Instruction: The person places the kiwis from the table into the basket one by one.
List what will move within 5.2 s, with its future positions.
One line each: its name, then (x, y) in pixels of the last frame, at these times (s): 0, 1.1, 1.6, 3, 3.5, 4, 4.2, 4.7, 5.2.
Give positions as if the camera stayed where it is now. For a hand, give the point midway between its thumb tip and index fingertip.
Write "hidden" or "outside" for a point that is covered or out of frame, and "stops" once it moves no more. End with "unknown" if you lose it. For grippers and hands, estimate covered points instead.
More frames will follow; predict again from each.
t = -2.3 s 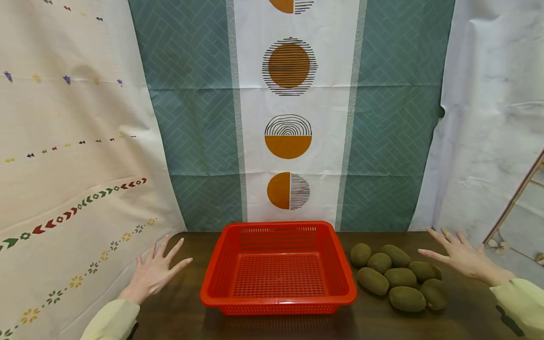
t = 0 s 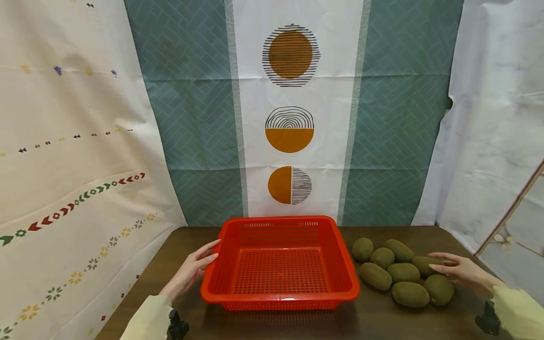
brown kiwi: (428, 265) hidden (420, 248) (322, 231) (289, 243) (268, 256) (262, 262) (246, 277) (241, 282)

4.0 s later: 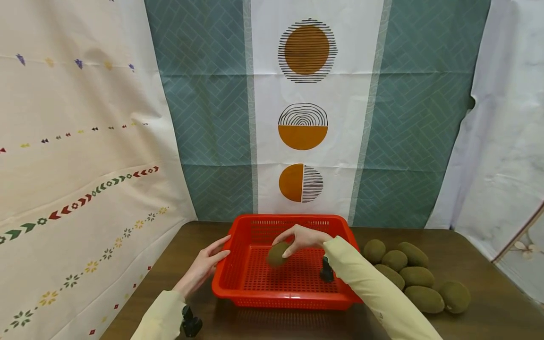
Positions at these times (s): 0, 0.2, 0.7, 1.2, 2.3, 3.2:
brown kiwi: (279, 254) (273, 260) (257, 274) (252, 279) stops
right hand: (276, 252) (268, 258) (252, 272) (246, 277) (256, 255) (309, 225)

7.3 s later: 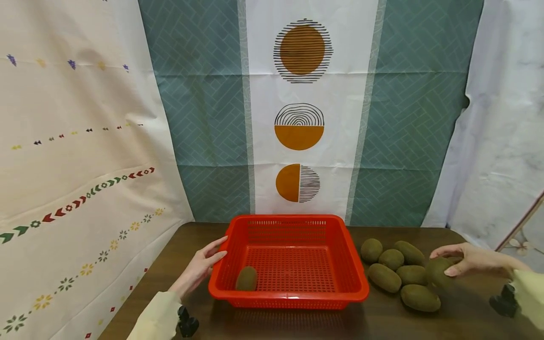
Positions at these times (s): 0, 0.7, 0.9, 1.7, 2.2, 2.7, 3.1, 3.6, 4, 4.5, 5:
brown kiwi: (441, 272) (398, 245) (383, 239) (325, 238) (296, 251) (281, 264) (275, 275) (269, 280) stops
right hand: (438, 265) (397, 239) (382, 235) (321, 233) (291, 247) (275, 261) (269, 271) (263, 278) (261, 280) (262, 276) (264, 258)

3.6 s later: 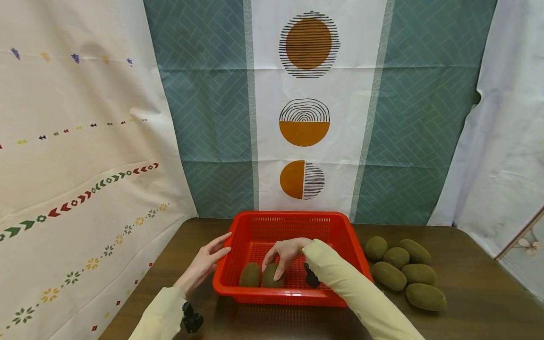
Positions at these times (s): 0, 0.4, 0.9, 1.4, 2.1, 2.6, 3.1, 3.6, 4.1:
right hand: (267, 275) (265, 277) (266, 273) (268, 256) (288, 232) (315, 224) (367, 224) (408, 242) (429, 259)

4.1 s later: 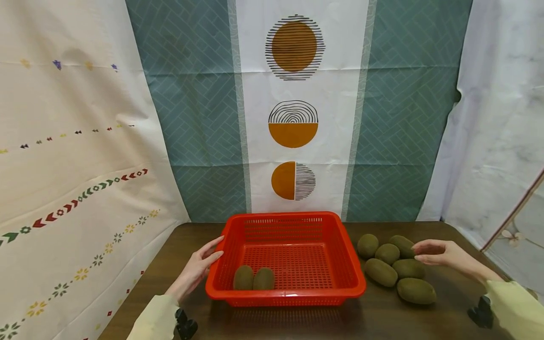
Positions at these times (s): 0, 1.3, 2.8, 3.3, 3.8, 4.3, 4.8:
brown kiwi: (409, 269) (409, 269) (391, 242) (365, 234) (332, 235) (307, 245) (291, 263)
right hand: (417, 254) (412, 266) (391, 236) (366, 230) (332, 230) (304, 241) (287, 261)

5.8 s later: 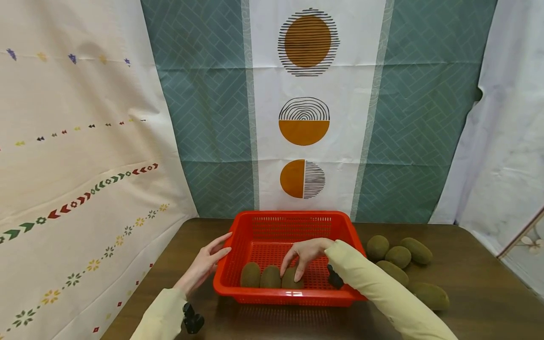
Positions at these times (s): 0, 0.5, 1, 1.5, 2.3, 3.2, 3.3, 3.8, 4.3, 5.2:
right hand: (286, 278) (285, 274) (288, 246) (311, 210) (380, 208) (429, 237) (429, 239) (421, 248) stops

